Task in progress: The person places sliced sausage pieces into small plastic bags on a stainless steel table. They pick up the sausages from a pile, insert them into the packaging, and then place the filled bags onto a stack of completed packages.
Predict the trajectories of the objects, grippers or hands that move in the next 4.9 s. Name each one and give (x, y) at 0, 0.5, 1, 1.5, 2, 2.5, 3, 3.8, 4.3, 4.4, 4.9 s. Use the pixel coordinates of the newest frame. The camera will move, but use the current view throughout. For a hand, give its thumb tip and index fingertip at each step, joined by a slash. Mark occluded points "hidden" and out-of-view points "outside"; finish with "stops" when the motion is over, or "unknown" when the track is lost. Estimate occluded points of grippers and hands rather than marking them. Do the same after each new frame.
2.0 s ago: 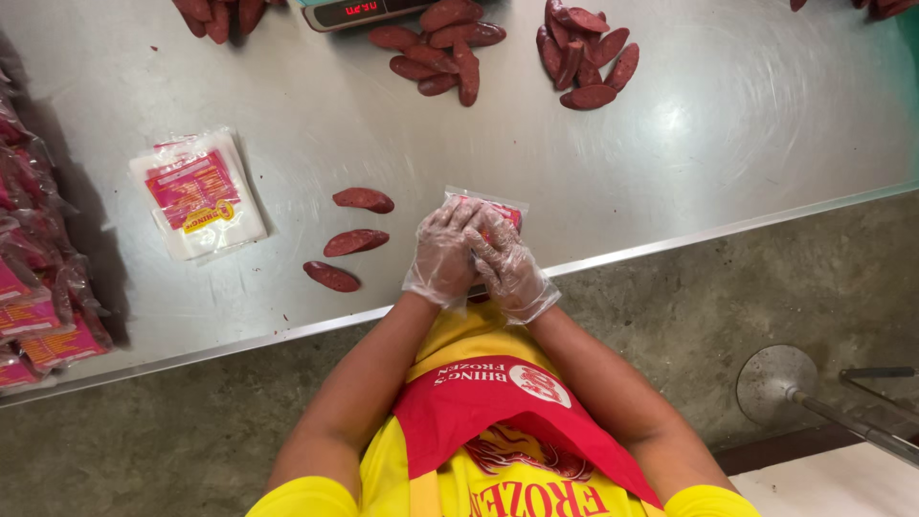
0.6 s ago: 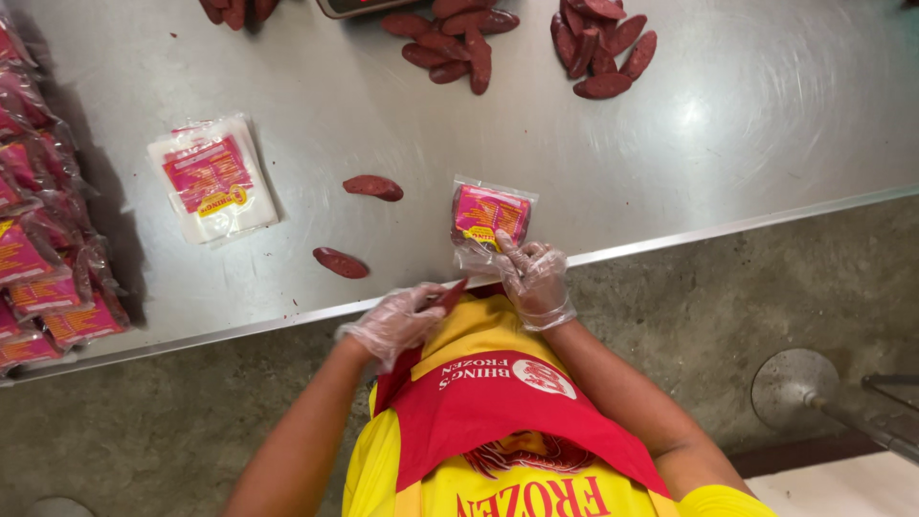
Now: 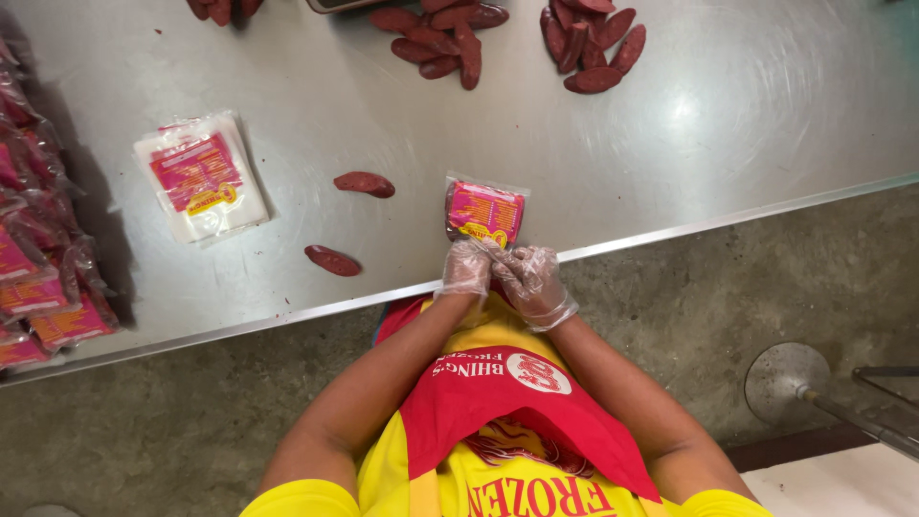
red sausage slice: (333, 260) (334, 263) (455, 274) hidden hidden hidden hidden hidden hidden hidden hidden
red sausage slice: (365, 184) (365, 184) (365, 184) (365, 184) (379, 204) (404, 234) (421, 270) (442, 273) hidden hidden hidden
left hand: (495, 244)/(499, 248) (321, 277)/(335, 251) (447, 294)/(449, 282) (484, 252)/(488, 263) (365, 213)/(377, 193) (387, 232)/(391, 230) (418, 269)/(424, 276) (436, 284)/(431, 276) (478, 273)/(487, 273) (481, 267)/(488, 271) (483, 255)/(485, 262)
right hand: (498, 265)/(490, 243) (489, 263)/(494, 226) (493, 257)/(481, 239) (488, 261)/(479, 243) (494, 262)/(492, 221) (489, 260)/(477, 239) (495, 267)/(479, 256) stops

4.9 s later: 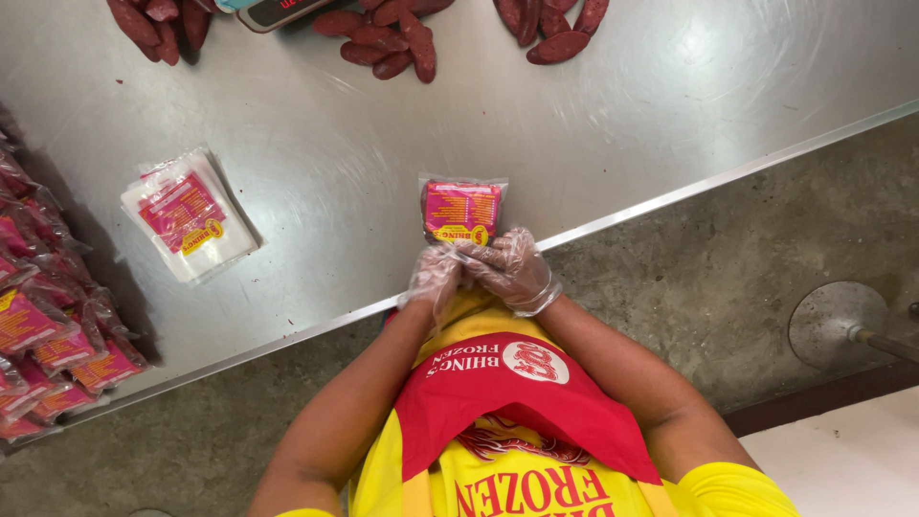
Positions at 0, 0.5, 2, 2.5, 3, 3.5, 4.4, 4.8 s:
pink-labelled plastic bag: (461, 214) (458, 214) (445, 236) (440, 244) (409, 235) (438, 225) (473, 205) (397, 270)
left hand: (465, 247)/(470, 254) (427, 241)/(433, 220) (420, 296)/(401, 249) (402, 237)/(429, 232) (392, 234)/(394, 222) (413, 227)/(422, 222) (451, 220)/(454, 191) (371, 302)/(365, 257)
right hand: (471, 265)/(456, 247) (489, 249)/(468, 209) (466, 188)/(428, 199) (450, 214)/(429, 231) (415, 211)/(414, 212) (452, 215)/(452, 216) (476, 230)/(455, 191) (440, 242)/(436, 228)

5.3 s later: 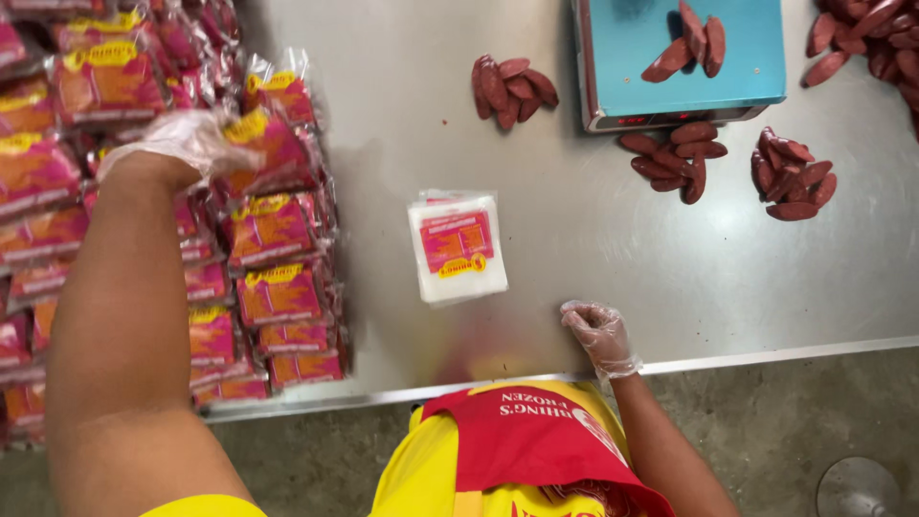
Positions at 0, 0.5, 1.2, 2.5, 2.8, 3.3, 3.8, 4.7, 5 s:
pink-labelled plastic bag: (457, 246) (457, 246) (457, 246) (461, 249) (467, 249) (491, 200) (502, 214) (561, 297) (576, 296)
bunch of red sausage slices: (513, 90) (513, 90) (553, 177) (510, 299) stops
red sausage slice: hidden hidden hidden hidden hidden hidden hidden (527, 299) (538, 271)
left hand: (266, 162)/(240, 115) (372, 90)/(376, 65) (562, 207)/(553, 190) (468, 252)/(463, 245) (461, 261)/(461, 241) (465, 216)/(480, 191) (465, 216)/(480, 192) (524, 305)/(532, 297) (541, 290)/(531, 271)
right hand: (569, 317)/(565, 311) (548, 307)/(549, 304) (543, 287)/(554, 280) (490, 267)/(506, 220) (489, 263)/(480, 223) (520, 247)/(518, 227) (516, 269)/(509, 252) (544, 294)/(554, 292) (546, 292)/(561, 289)

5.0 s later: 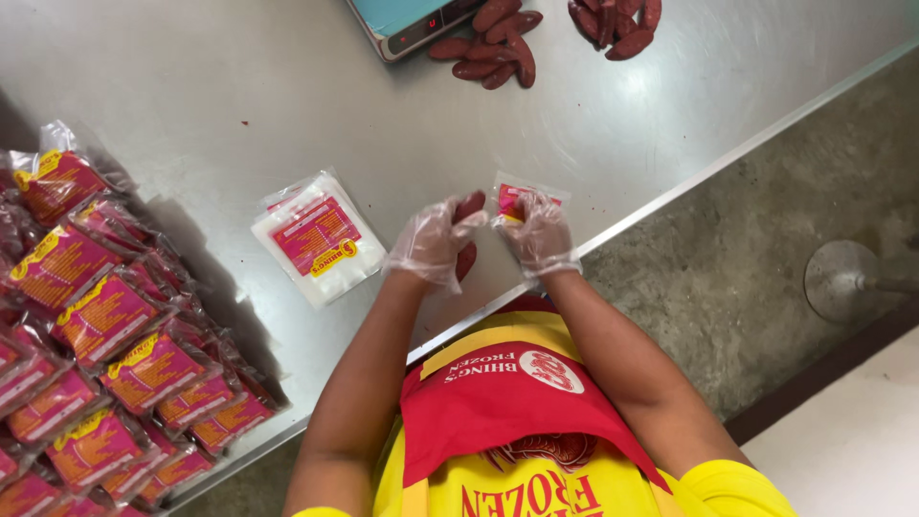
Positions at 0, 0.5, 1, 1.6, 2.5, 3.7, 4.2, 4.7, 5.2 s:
pink-labelled plastic bag: (524, 205) (534, 200) (527, 201) (540, 207) (546, 205) (544, 208) (539, 208) (547, 212) (529, 216)
red sausage slice: (468, 207) (517, 250) hidden hidden hidden hidden hidden hidden hidden
red sausage slice: hidden (464, 218) (464, 218) (482, 223) (525, 248) hidden hidden hidden hidden
left hand: (478, 224)/(463, 210) (522, 266)/(509, 263) (520, 237)/(508, 238) (485, 236)/(484, 228) (523, 264)/(517, 261) (509, 271)/(504, 264) (538, 255)/(538, 253) (476, 267)/(460, 251) (480, 266)/(468, 243)
right hand: (497, 218)/(512, 205) (529, 220)/(520, 195) (523, 231)/(512, 202) (547, 228)/(528, 204) (556, 234)/(538, 207) (554, 233)/(547, 198) (557, 259)/(543, 229) (580, 230)/(567, 218) (556, 219)/(550, 216)

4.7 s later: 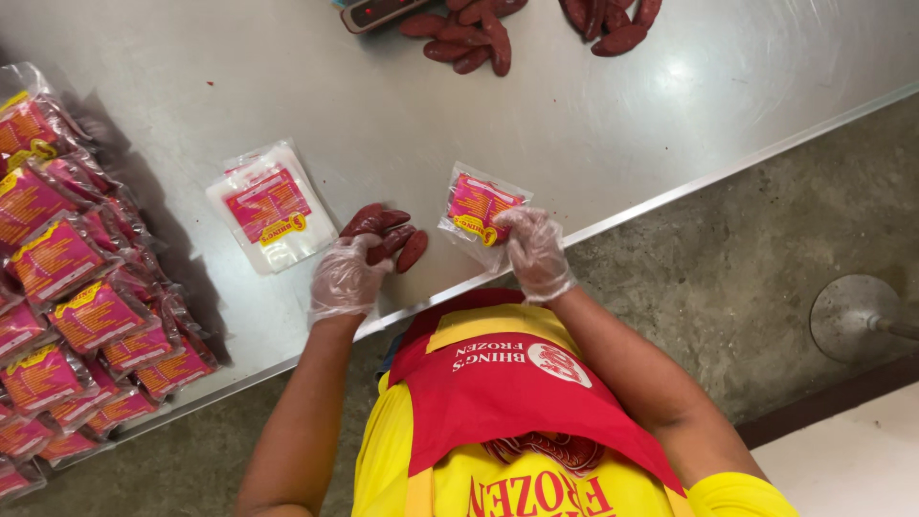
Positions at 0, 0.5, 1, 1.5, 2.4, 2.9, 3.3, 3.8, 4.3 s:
pink-labelled plastic bag: (482, 211) (466, 213) (466, 214) (467, 216) (465, 215) (455, 211) (450, 211) (453, 198) (450, 200)
red sausage slice: hidden hidden (354, 225) (354, 225) (337, 214) (448, 252) (450, 270) hidden hidden
left hand: (398, 261)/(385, 242) (404, 260)/(396, 234) (408, 264)/(405, 248) (409, 274)/(411, 260) (348, 227)/(338, 229) (457, 275)/(437, 270) (454, 284)/(439, 275) (448, 260)/(444, 262) (420, 246)/(427, 229)
right hand: (512, 235)/(496, 222) (495, 219)/(486, 216) (494, 221)/(487, 219) (495, 222)/(487, 219) (497, 221)/(486, 218) (486, 226)/(476, 220) (477, 224)/(471, 221) (437, 230)/(402, 219) (406, 253)/(381, 232)

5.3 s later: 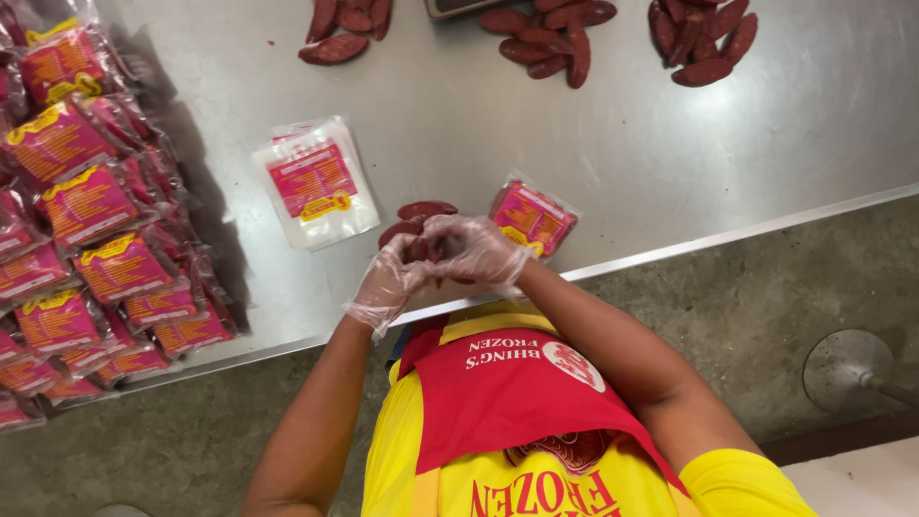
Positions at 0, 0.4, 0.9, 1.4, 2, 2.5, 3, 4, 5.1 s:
pink-labelled plastic bag: (531, 220) (531, 220) (531, 220) (531, 220) (536, 201) (541, 204) (552, 199) (555, 212) (552, 202)
red sausage slice: (424, 250) (432, 249) (433, 263) (402, 272) (399, 274) (488, 270) (536, 243) hidden hidden
red sausage slice: hidden (469, 272) (482, 279) (491, 272) (440, 223) (440, 223) (440, 223) (455, 236) hidden
left hand: (432, 264)/(425, 244) (448, 265)/(449, 241) (448, 276)/(448, 256) (423, 284)/(422, 258) (409, 287)/(408, 278) (474, 277)/(478, 271) (518, 255)/(527, 241) (458, 241)/(467, 238) (470, 279)/(458, 263)
right hand: (434, 267)/(425, 242) (452, 265)/(448, 242) (464, 270)/(465, 257) (472, 260)/(477, 248) (493, 237)/(488, 204) (540, 243)/(543, 229) (539, 252)/(540, 231) (545, 255)/(545, 223) (526, 251)/(539, 211)

